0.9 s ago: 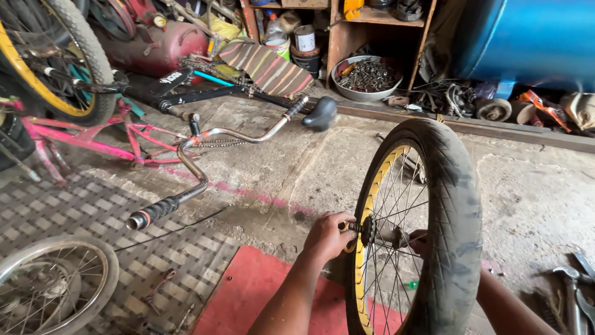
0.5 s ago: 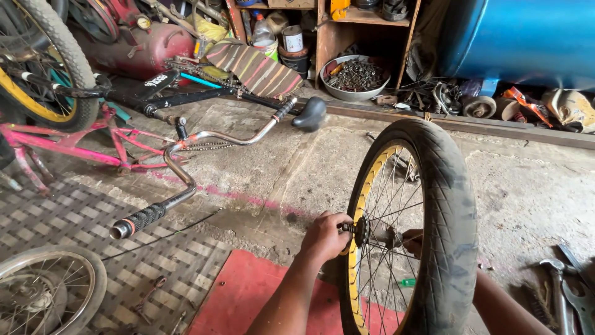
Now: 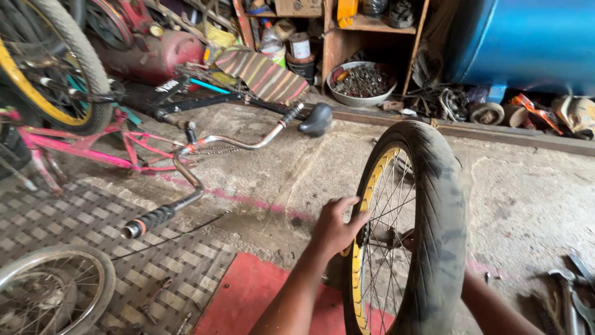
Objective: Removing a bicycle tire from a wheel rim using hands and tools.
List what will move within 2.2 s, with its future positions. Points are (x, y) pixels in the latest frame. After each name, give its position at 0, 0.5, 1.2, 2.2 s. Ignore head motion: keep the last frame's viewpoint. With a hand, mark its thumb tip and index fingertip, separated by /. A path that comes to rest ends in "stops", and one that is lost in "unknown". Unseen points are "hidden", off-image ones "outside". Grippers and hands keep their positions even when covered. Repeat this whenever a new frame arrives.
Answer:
bicycle wheel with yellow rim and worn black tire: (404, 233) (413, 217) (405, 184) (361, 131)
left hand: (367, 214)/(356, 200) (396, 194)/(380, 171) (353, 168)/(339, 148) (370, 165)/(359, 157)
right hand: (439, 234)/(442, 228) (453, 162)/(463, 168) (422, 159)/(434, 115) (365, 133)/(376, 94)

